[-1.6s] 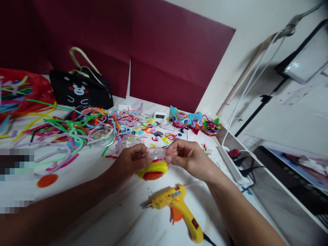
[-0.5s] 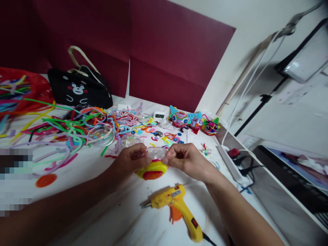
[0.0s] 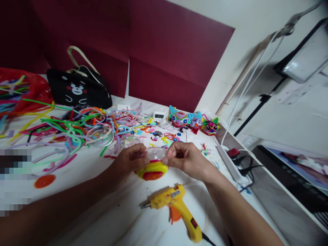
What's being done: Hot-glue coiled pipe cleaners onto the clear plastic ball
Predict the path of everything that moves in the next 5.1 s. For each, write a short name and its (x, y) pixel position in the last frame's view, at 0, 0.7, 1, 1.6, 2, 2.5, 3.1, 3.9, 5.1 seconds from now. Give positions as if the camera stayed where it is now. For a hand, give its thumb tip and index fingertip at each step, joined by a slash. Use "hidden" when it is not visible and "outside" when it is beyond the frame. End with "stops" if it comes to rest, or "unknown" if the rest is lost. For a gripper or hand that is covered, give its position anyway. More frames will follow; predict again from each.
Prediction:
clear plastic ball with coiled pipe cleaners: (154, 164) (154, 164) (155, 165) (157, 166) (157, 165) (157, 165) (160, 170) (158, 170) (155, 164)
left hand: (150, 161)/(142, 160) (151, 161)/(143, 160) (150, 163)/(143, 161) (153, 164)/(146, 162) (150, 166)/(147, 163) (150, 167)/(146, 162) (157, 171)/(153, 166) (159, 166)/(149, 164) (155, 161)/(145, 161)
right hand: (156, 165)/(169, 161) (158, 166)/(166, 151) (158, 168)/(166, 155) (162, 169)/(168, 157) (163, 168)/(169, 157) (162, 168)/(169, 158) (159, 177)/(165, 163) (162, 167)/(162, 155) (157, 159)/(165, 154)

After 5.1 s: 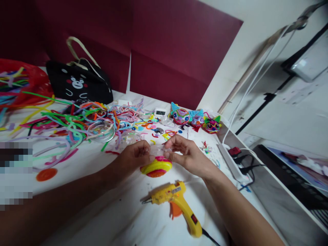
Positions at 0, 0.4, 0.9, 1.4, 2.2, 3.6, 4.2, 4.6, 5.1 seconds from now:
right hand: (160, 155)/(167, 150) (158, 157)/(167, 151) (161, 158)/(166, 153) (161, 156)/(165, 153) (160, 158)/(163, 155) (159, 158)/(159, 160) (163, 162)/(162, 164) (164, 164)/(164, 165) (164, 165)/(164, 165)

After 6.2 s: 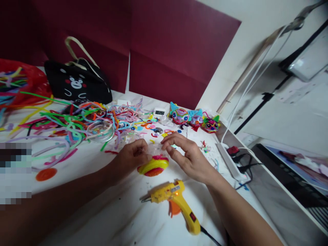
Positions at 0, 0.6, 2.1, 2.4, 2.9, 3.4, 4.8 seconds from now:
clear plastic ball with coiled pipe cleaners: (154, 160) (152, 156) (154, 159) (154, 160) (157, 159) (157, 160) (158, 172)
left hand: (152, 156)/(141, 155) (150, 151)/(142, 152) (151, 157)/(142, 154) (151, 156)/(143, 155) (155, 159)/(147, 154) (156, 162)/(146, 158) (154, 172)/(145, 166)
right hand: (168, 148)/(164, 153) (172, 139)/(179, 150) (163, 154)/(166, 143) (162, 159)/(162, 147) (161, 160)/(162, 147) (160, 163)/(160, 149) (163, 176)/(170, 169)

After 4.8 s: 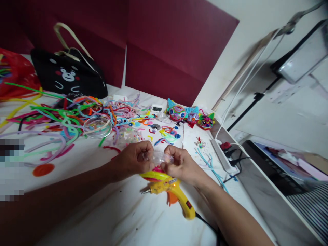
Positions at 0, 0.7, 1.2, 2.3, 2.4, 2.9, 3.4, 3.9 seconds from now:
clear plastic ball with coiled pipe cleaners: (158, 166) (154, 161) (155, 162) (152, 151) (151, 150) (150, 148) (153, 153) (155, 158)
yellow hot glue gun: (173, 189) (173, 189) (173, 189) (172, 186) (171, 186) (190, 173) (199, 150) (198, 161)
left hand: (154, 166)/(145, 160) (155, 159)/(146, 156) (155, 158)/(148, 155) (149, 148)/(142, 146) (149, 147)/(142, 145) (148, 145)/(141, 144) (150, 151)/(143, 148) (152, 156)/(144, 153)
right hand: (162, 169)/(169, 163) (157, 162)/(161, 154) (158, 159)/(161, 155) (180, 204)/(177, 197) (181, 205)/(177, 197) (194, 191)/(191, 180) (192, 161)/(194, 154) (188, 170)/(189, 164)

